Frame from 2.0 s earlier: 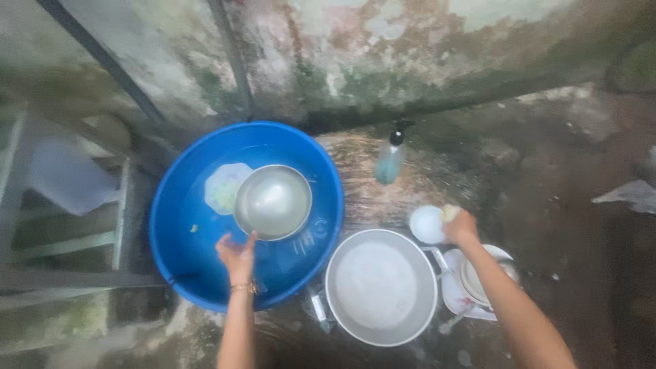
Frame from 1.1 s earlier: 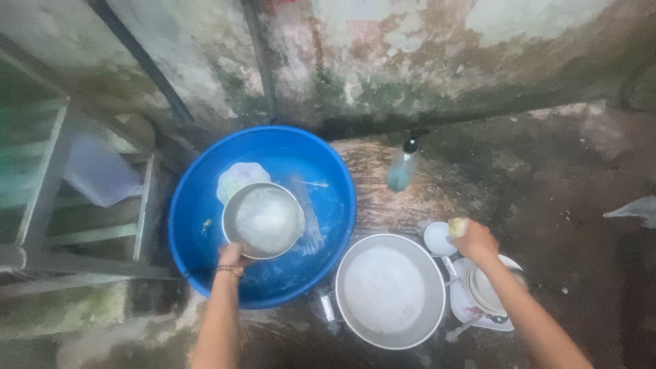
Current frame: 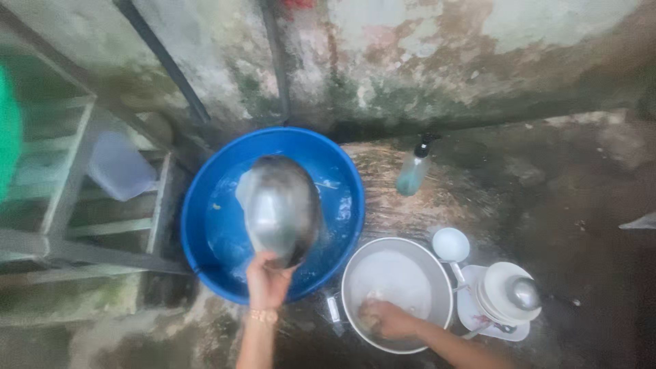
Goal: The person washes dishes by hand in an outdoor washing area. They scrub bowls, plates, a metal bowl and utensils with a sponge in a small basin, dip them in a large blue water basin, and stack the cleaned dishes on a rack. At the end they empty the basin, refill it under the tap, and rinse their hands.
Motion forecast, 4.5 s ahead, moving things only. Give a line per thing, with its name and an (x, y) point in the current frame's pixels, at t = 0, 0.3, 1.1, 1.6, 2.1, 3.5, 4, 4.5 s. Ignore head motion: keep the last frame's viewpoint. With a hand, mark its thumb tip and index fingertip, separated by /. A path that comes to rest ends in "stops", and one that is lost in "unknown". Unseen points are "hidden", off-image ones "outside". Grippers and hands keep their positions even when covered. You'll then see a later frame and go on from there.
stainless steel bowl: (282, 212) (339, 226) (394, 260) (380, 258) (377, 242) (388, 274) (386, 274) (389, 282)
yellow sponge: (370, 316) (404, 314) (365, 306) (384, 282) (391, 272) (393, 287) (353, 301) (372, 315)
left hand: (277, 250)/(277, 236) (312, 258)/(320, 247) (343, 252)/(345, 237) (339, 256)/(359, 254) (339, 264)/(353, 257) (343, 276)/(349, 260) (335, 272)/(342, 259) (344, 265)/(336, 249)
right hand: (373, 327)/(355, 313) (412, 297)/(394, 285) (378, 322)/(358, 300) (394, 304)/(376, 289) (395, 300)/(381, 284) (396, 278)/(389, 258) (361, 328)/(353, 303) (378, 350)/(359, 323)

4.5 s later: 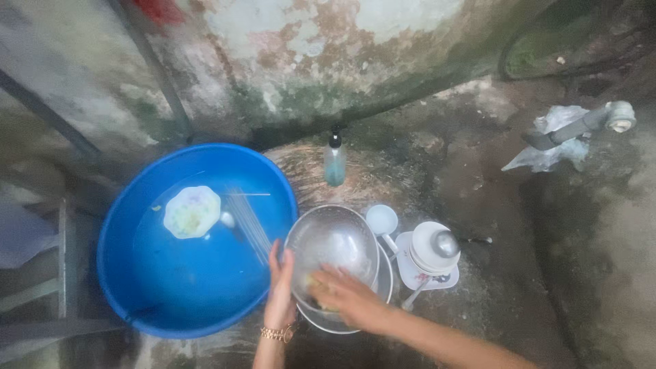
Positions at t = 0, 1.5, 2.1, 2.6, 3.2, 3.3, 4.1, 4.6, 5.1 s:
stainless steel bowl: (331, 256) (287, 250) (326, 257) (346, 274) (329, 254) (315, 248) (336, 258) (336, 253) (337, 264)
yellow sponge: (320, 288) (347, 267) (322, 229) (330, 212) (359, 211) (353, 247) (325, 266) (343, 241) (360, 218)
left hand: (286, 253)/(278, 242) (241, 260)/(259, 254) (275, 254)/(292, 248) (299, 260)/(309, 255) (272, 254)/(288, 250) (263, 254)/(280, 242) (288, 254)/(299, 244) (286, 248)/(300, 248) (282, 257)/(291, 250)
right hand: (333, 317)/(308, 298) (344, 268)/(334, 253) (315, 227)/(311, 226) (322, 214)/(317, 210) (354, 208)/(354, 188) (357, 240)/(356, 213) (322, 282)/(318, 264) (302, 286)/(298, 269) (352, 217)/(349, 213)

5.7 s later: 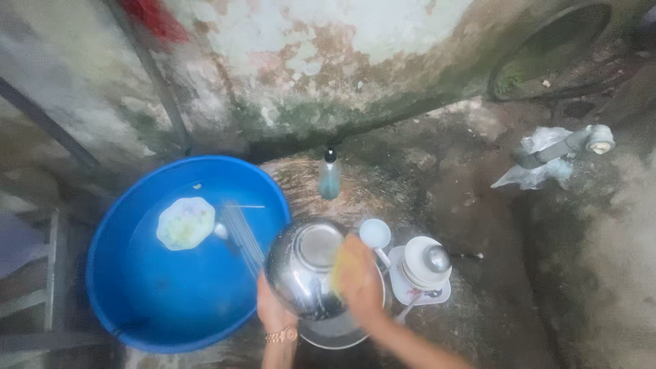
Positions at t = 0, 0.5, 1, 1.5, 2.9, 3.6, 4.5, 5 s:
stainless steel bowl: (315, 269) (320, 272) (361, 223) (420, 192) (412, 197) stops
yellow sponge: (343, 269) (353, 224) (399, 235) (397, 213) (341, 259) (381, 211) (398, 211) (349, 256)
short metal soup spoon: (222, 235) (222, 235) (222, 235) (222, 235) (338, 253) (348, 249) (391, 204) (402, 201)
bunch of metal chopsticks: (243, 239) (243, 239) (243, 239) (243, 239) (243, 239) (243, 239) (243, 239) (247, 221)
left hand: (265, 273)/(278, 260) (262, 272)/(277, 267) (326, 269)/(321, 251) (233, 240)/(226, 239) (338, 279)/(346, 289) (343, 265)/(352, 276) (254, 198)/(239, 187) (251, 241)/(249, 226)
right hand: (343, 269)/(349, 239) (349, 210)/(339, 209) (392, 237)/(391, 224) (400, 222)/(398, 204) (333, 258)/(333, 248) (376, 210)/(374, 210) (393, 200)/(388, 199) (339, 261)/(336, 257)

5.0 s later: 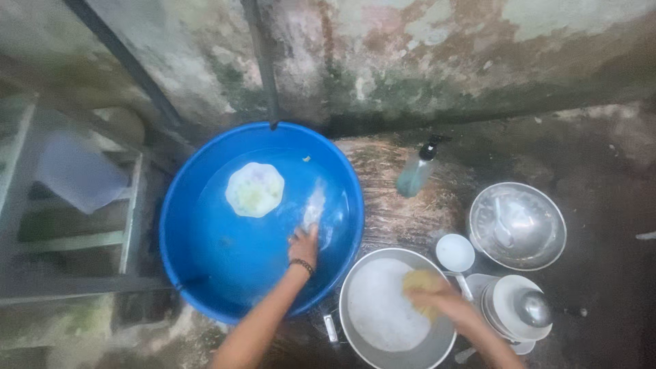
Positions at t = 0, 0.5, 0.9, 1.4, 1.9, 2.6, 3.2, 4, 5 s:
yellow sponge: (422, 291) (361, 327) (387, 288) (407, 312) (466, 267) (401, 318) (399, 305) (385, 315) (413, 319)
bunch of metal chopsticks: (312, 217) (316, 257) (307, 244) (321, 256) (426, 341) (399, 332) (398, 334) (354, 316) (350, 308)
two-handled aluminium pot: (398, 311) (398, 311) (398, 311) (398, 311) (398, 311) (398, 311) (398, 311) (398, 311) (396, 324)
left hand: (310, 236)/(312, 218) (322, 272)/(319, 276) (326, 246)/(315, 239) (317, 257)/(327, 262) (412, 340)/(419, 341) (396, 320)/(402, 328) (395, 328)/(399, 317) (341, 336)/(330, 331) (338, 336)/(328, 323)
right hand: (409, 295)/(405, 285) (355, 331)/(351, 315) (374, 310)/(369, 274) (408, 295)/(394, 284) (484, 258)/(470, 240) (396, 314)/(403, 287) (384, 307)/(398, 277) (384, 331)/(372, 313) (396, 327)/(396, 318)

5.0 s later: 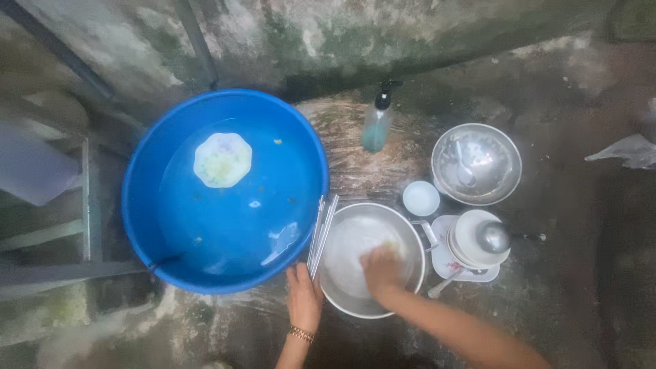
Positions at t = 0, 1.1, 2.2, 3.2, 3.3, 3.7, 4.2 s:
yellow sponge: (385, 255) (393, 221) (365, 234) (417, 229) (449, 198) (442, 188) (412, 175)
bunch of metal chopsticks: (319, 246) (360, 250) (359, 243) (365, 259) (360, 243) (400, 253) (386, 250)
left hand: (316, 277)/(304, 267) (364, 261)/(370, 264) (369, 262)/(355, 236) (332, 276)/(339, 255) (349, 270)/(339, 254) (389, 283)/(393, 291) (387, 269)/(394, 273)
right hand: (370, 265)/(371, 257) (399, 218)/(397, 200) (358, 234)/(355, 214) (425, 247)/(404, 231) (433, 205)/(425, 187) (428, 184)/(427, 172) (404, 180)/(399, 172)

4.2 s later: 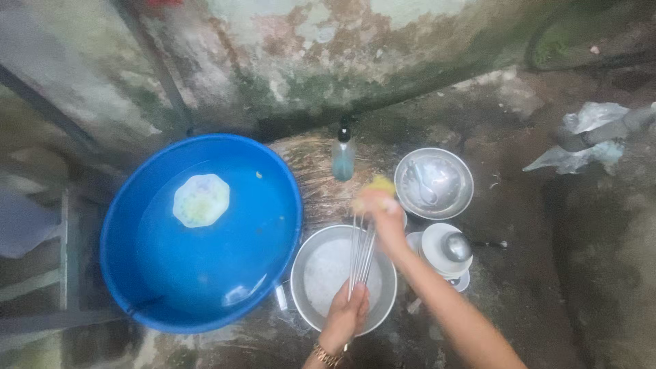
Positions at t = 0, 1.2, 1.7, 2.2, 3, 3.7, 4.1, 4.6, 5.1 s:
yellow sponge: (375, 195) (406, 197) (394, 210) (403, 209) (349, 263) (377, 243) (354, 289) (394, 247) (363, 243)
bunch of metal chopsticks: (360, 266) (350, 265) (350, 271) (354, 274) (348, 283) (378, 244) (335, 236) (371, 286) (356, 273)
left hand: (362, 285)/(370, 289) (353, 283)/(359, 284) (345, 282)/(357, 281) (358, 289)/(362, 290) (352, 284)/(358, 291) (346, 273)/(352, 269) (331, 274)/(305, 248) (340, 311)/(343, 290) (356, 293)/(361, 300)
right hand: (368, 200)/(363, 193) (403, 185)/(399, 178) (402, 194)/(393, 190) (399, 194)/(393, 188) (339, 261)/(339, 246) (371, 235)/(372, 223) (340, 290)/(335, 279) (393, 257)/(373, 245) (349, 256)/(347, 237)

